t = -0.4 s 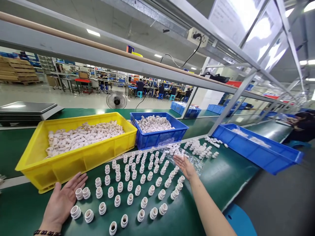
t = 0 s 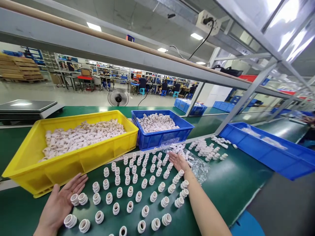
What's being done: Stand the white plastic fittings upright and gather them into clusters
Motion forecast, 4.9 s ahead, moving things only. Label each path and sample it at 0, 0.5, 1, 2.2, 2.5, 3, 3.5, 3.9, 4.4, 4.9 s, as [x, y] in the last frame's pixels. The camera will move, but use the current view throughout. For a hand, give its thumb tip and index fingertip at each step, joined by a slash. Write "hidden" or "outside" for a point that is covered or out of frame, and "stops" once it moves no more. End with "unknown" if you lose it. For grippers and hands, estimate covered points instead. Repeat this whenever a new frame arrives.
bunch of white plastic fittings: [138, 184] [137, 183] [135, 184] [121, 184] [116, 188] [115, 191] [113, 196] [113, 197] [112, 195] [110, 192]
left hand: [60, 181]/[81, 174] [77, 169]/[94, 165] [87, 162]/[102, 160] [94, 156]/[109, 155] [93, 156]/[108, 155] [88, 159]/[102, 157] outside/[59, 210] outside/[75, 212] [108, 235]/[86, 195] [101, 227]/[78, 191]
right hand: [178, 152]/[169, 152] [168, 146]/[159, 147] [157, 146]/[148, 148] [123, 152]/[113, 156] [117, 155]/[107, 159] [119, 154]/[110, 158] [153, 222]/[145, 184] outside/[139, 197] outside/[131, 188] [118, 231]/[132, 181]

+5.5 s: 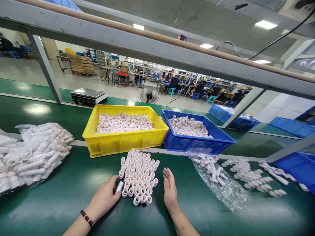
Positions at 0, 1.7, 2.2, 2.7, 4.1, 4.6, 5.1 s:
white plastic fitting: hidden hidden hidden hidden [134, 200] [136, 204] [133, 222]
white plastic fitting: hidden hidden hidden hidden [145, 204] [141, 209] [140, 221]
left hand: [118, 189]/[119, 178] [134, 203]/[120, 171] [111, 170]/[112, 159] [114, 161]/[122, 154] [121, 225]/[130, 222] [124, 224]/[125, 226] [122, 221]/[135, 216]

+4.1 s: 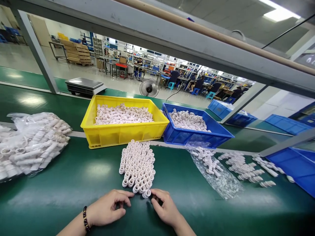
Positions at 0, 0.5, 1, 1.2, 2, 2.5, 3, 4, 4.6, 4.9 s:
white plastic fitting: [136, 189] [137, 192] [136, 208] [134, 216] stops
white plastic fitting: [147, 193] [143, 197] [142, 208] [142, 216] stops
white plastic fitting: hidden hidden hidden [137, 182] [138, 203] [136, 208] stops
white plastic fitting: hidden [143, 189] [143, 189] [143, 189] [144, 204] [143, 209] stops
white plastic fitting: hidden hidden hidden hidden [138, 181] [138, 181] [137, 194] [135, 199] stops
white plastic fitting: hidden hidden hidden hidden [144, 182] [144, 182] [144, 196] [142, 199] stops
left hand: [122, 211]/[130, 209] [125, 211]/[126, 213] [123, 208]/[136, 204] [124, 205]/[136, 193] [129, 203]/[139, 195] [128, 202]/[134, 202] [128, 203]/[132, 202] [128, 200]/[134, 198] [114, 177]/[121, 172] [117, 179]/[123, 175]
right hand: [152, 200]/[146, 194] [145, 206]/[143, 197] [153, 214]/[142, 206] [158, 196]/[153, 197] [151, 204]/[142, 202] [154, 199]/[148, 192] [153, 203]/[145, 192] [147, 201]/[143, 194] [149, 189]/[137, 185] [148, 191]/[134, 182]

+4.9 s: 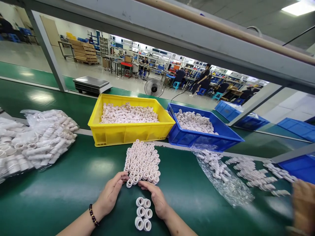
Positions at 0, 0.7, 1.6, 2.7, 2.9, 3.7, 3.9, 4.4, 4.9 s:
white plastic fitting: [129, 183] [132, 192] [130, 201] stops
white plastic fitting: [135, 180] [137, 190] [137, 200] stops
white plastic fitting: hidden hidden [153, 203] [153, 203] [153, 203] [155, 208] stops
white plastic fitting: hidden hidden hidden [150, 180] [149, 181] [149, 191] stops
white plastic fitting: hidden hidden hidden hidden [145, 176] [143, 190] [143, 193] [144, 196] [144, 196]
white plastic fitting: hidden hidden hidden hidden hidden hidden [133, 175] [135, 179] [133, 193]
white plastic fitting: hidden hidden hidden hidden hidden hidden [139, 176] [140, 180] [140, 192]
left hand: [122, 179]/[128, 175] [127, 186]/[135, 181] [127, 191]/[137, 186] [129, 194]/[138, 185] [130, 195]/[139, 183] [129, 191]/[139, 188] [125, 183]/[131, 189] [126, 184]/[132, 176] [129, 191]/[137, 183]
right hand: [153, 194]/[140, 183] [155, 196]/[139, 187] [174, 173]/[164, 169] [165, 180]/[154, 177] [163, 183]/[151, 176] [159, 187]/[143, 186] [161, 187]/[143, 186] [159, 184]/[143, 177] [161, 189]/[143, 188]

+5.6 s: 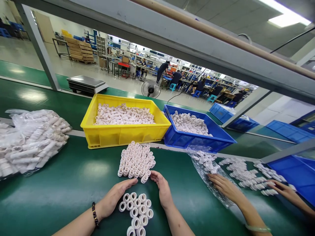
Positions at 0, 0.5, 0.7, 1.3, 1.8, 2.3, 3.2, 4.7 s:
white plastic fitting: [144, 178] [137, 190] [136, 197] hidden hidden hidden hidden hidden
white plastic fitting: [148, 173] [139, 184] [138, 189] [138, 193] [138, 193] [138, 193] hidden hidden
left hand: [126, 184]/[136, 180] [126, 186]/[136, 179] [126, 188]/[137, 181] [124, 183]/[133, 178] [126, 184]/[133, 176] [127, 182]/[134, 175] [108, 170]/[114, 169] [116, 174]/[125, 172]
right hand: [160, 175]/[150, 172] [155, 185]/[141, 183] [154, 187]/[140, 188] [154, 181]/[145, 172] [151, 180]/[143, 172] [150, 179]/[141, 172] [154, 182]/[139, 183] [152, 179]/[140, 173]

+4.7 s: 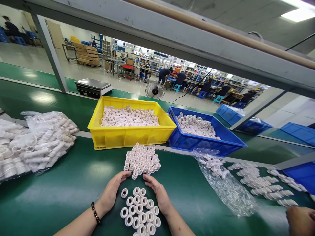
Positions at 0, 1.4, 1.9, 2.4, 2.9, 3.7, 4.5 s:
left hand: [121, 177]/[130, 175] [128, 179]/[139, 176] [128, 185]/[142, 184] unknown
right hand: [157, 183]/[145, 176] [157, 184]/[142, 182] [176, 173]/[167, 169] [166, 171]/[157, 167] [164, 173]/[151, 171] [163, 175]/[150, 168] [162, 180]/[142, 180]

